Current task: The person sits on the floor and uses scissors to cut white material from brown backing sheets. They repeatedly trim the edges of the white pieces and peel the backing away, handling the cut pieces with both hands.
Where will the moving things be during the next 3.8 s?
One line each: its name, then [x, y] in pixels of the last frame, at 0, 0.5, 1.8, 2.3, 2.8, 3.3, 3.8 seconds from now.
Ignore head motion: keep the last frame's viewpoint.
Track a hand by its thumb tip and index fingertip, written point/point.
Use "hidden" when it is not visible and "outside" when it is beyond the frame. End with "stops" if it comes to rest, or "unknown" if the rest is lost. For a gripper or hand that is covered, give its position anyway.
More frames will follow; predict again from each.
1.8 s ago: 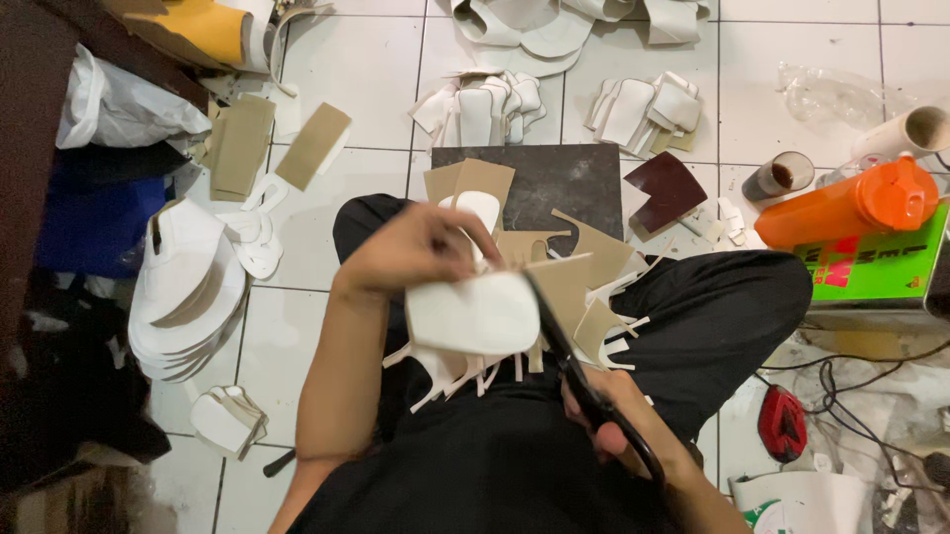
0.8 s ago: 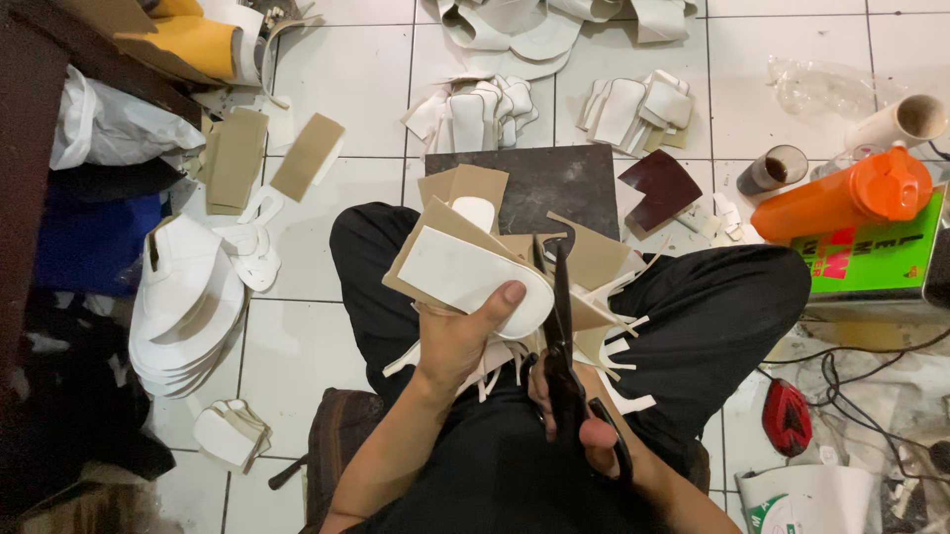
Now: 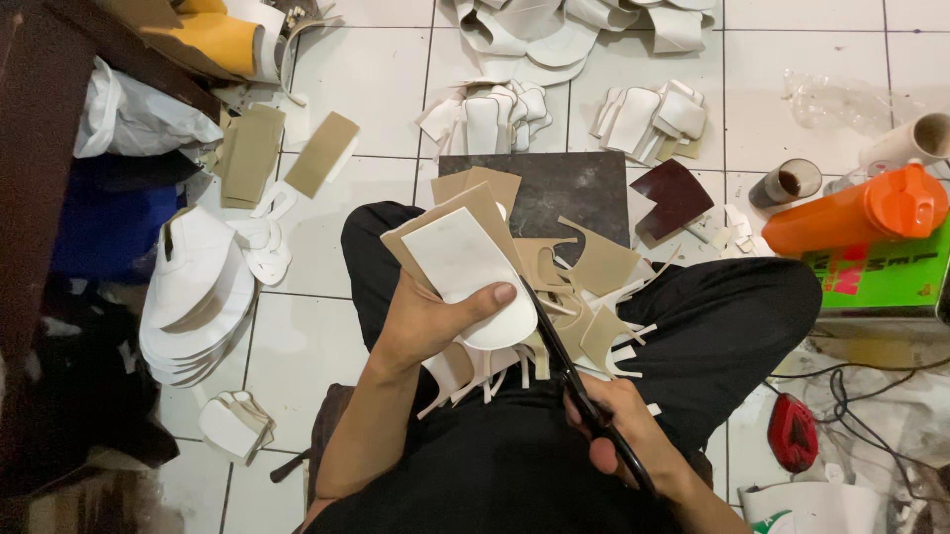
black scissors: [579, 386] [578, 384] [579, 381] [629, 269] [615, 215] [582, 220] [588, 215]
white piece with brown backing sheet: [465, 271] [472, 280] [469, 276] [508, 296] [463, 256] [503, 269] [537, 240]
left hand: [507, 289]/[495, 246] [510, 287]/[514, 252] [504, 280]/[508, 245] [532, 307]/[538, 270] [479, 263]/[477, 229] [498, 288]/[487, 247] [569, 321]/[527, 228]
right hand: [616, 454]/[587, 427] [615, 453]/[590, 428] [611, 450]/[599, 420] [544, 327]/[580, 296] [575, 220]/[608, 209] [578, 231]/[582, 216] [538, 273]/[533, 269]

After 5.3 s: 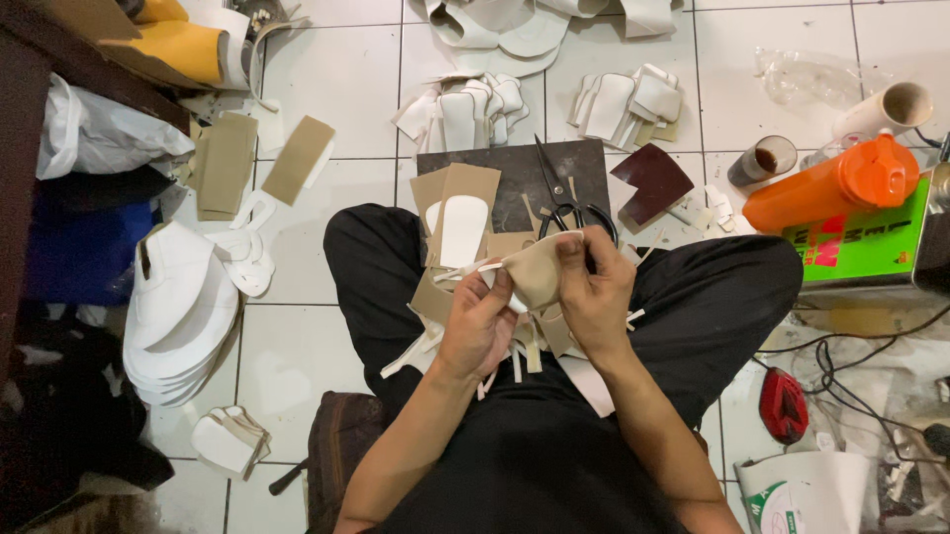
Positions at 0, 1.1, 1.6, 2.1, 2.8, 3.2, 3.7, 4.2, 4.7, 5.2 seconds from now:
white piece with brown backing sheet: [537, 271] [523, 294] [497, 248] [498, 262] [508, 252] [503, 272] [526, 282] [525, 282] [522, 281] [505, 271]
left hand: [511, 266]/[526, 258] [513, 308]/[519, 311] [504, 268]/[496, 240] [517, 290]/[503, 254] [500, 267]/[497, 242] [550, 288]/[527, 272] [545, 278]/[529, 284] [531, 281]/[529, 273] [541, 293]/[523, 298] [517, 267]/[510, 258]
right hand: [570, 234]/[558, 254] [535, 230]/[530, 248] [565, 247]/[560, 242] [516, 282]/[525, 264] [519, 290]/[532, 283] [538, 279]/[544, 275] [574, 260]/[562, 272] [578, 260]/[564, 271] [546, 276]/[547, 285] [541, 267]/[554, 248]

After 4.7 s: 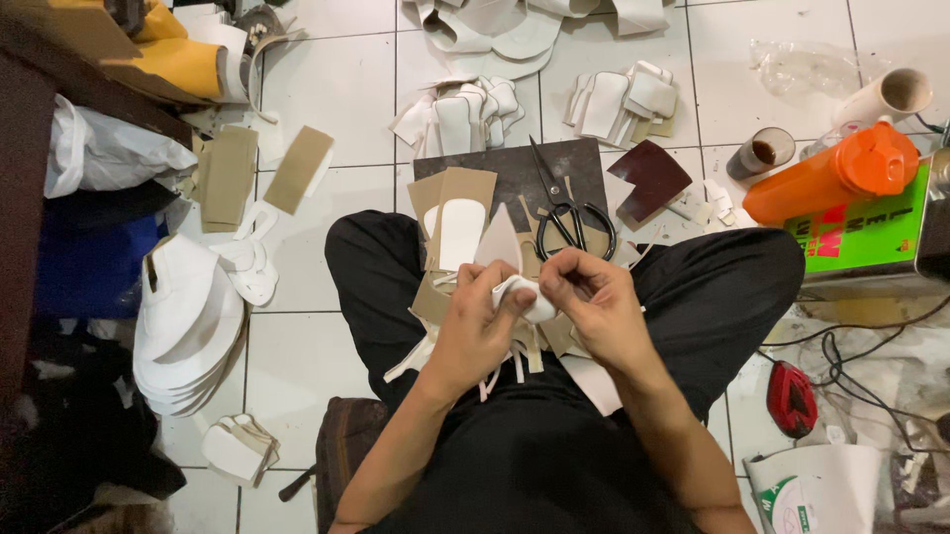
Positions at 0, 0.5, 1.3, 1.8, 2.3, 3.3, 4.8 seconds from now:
white piece with brown backing sheet: [517, 282] [500, 272] [515, 282] [506, 279] [508, 284] [535, 264] [529, 292]
left hand: [535, 293]/[518, 298] [511, 267]/[506, 258] [507, 279]/[505, 258] [486, 267]/[502, 247] [494, 273]/[501, 249] [518, 277]/[483, 228] [528, 290]/[515, 280]
right hand: [541, 276]/[542, 285] [536, 267]/[548, 248] [561, 253]/[544, 263] [518, 273]/[530, 264] [531, 271]/[540, 265] [571, 249]/[562, 256] [535, 286]/[557, 268]

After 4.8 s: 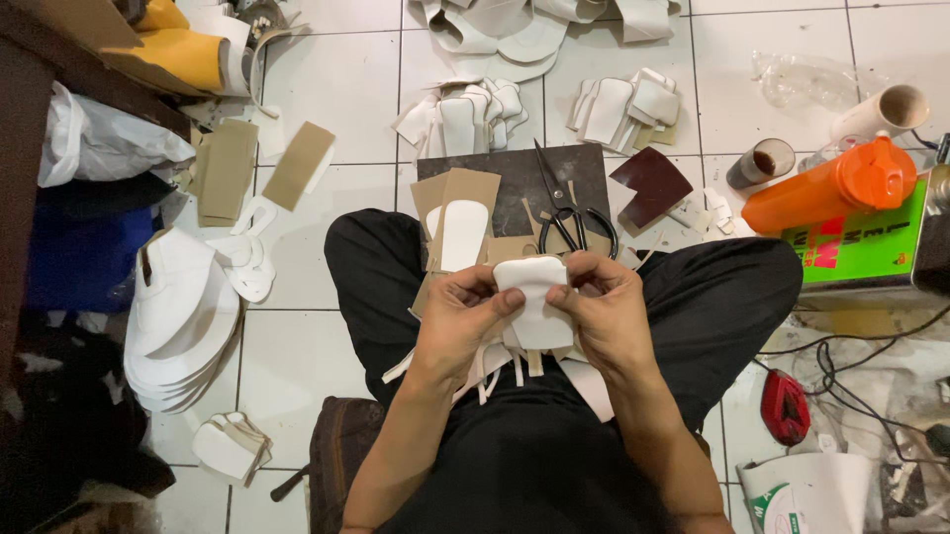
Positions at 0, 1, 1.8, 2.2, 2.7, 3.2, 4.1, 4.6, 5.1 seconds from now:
white piece with brown backing sheet: [533, 297] [536, 313] [561, 267] [549, 267] [554, 282] [556, 280] [571, 333] [592, 370] [577, 344]
left hand: [533, 295]/[519, 284] [529, 295]/[523, 281] [507, 273]/[501, 269] [489, 268]/[490, 267] [510, 276]/[504, 273] [521, 283]/[516, 273] [542, 308]/[546, 287] [559, 331]/[563, 313] [546, 309]/[537, 310]
right hand: [539, 291]/[560, 273] [539, 303]/[552, 281] [547, 309]/[608, 230] [551, 289]/[606, 238] [552, 288]/[577, 273] [551, 303]/[560, 295] [565, 351]/[581, 361] [598, 383]/[556, 370] [602, 371]/[550, 343]

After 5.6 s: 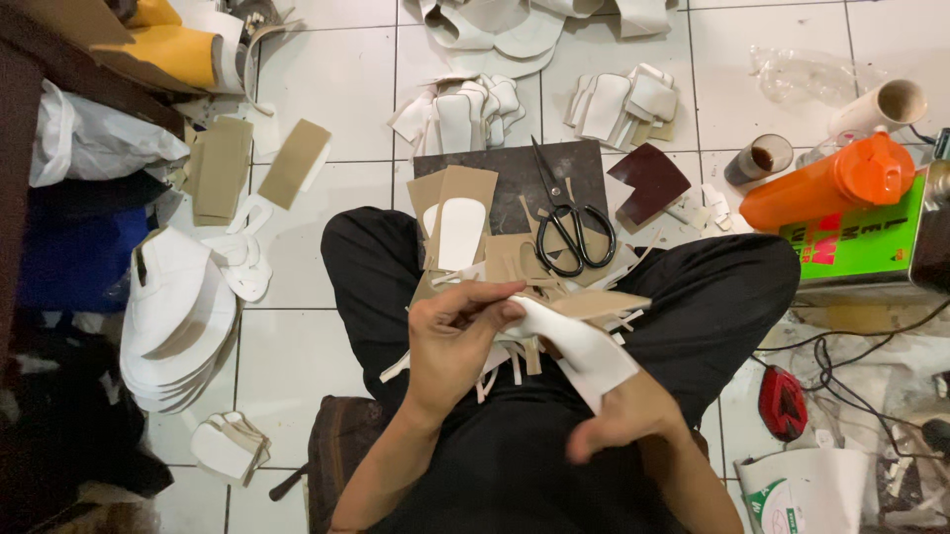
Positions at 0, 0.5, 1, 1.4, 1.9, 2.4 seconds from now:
white piece with brown backing sheet: [579, 346] [585, 342] [573, 337] [554, 329] [534, 314] [537, 317]
left hand: [523, 307]/[524, 292] [546, 333]/[544, 325] [536, 336]/[532, 321] [513, 303]/[519, 298] [533, 322]/[526, 298] [517, 281]/[530, 272]
right hand: [588, 439]/[531, 311] [583, 371]/[535, 367] [572, 371]/[581, 423] [563, 359]/[575, 385] [539, 312]/[552, 303] [565, 282]/[565, 286]

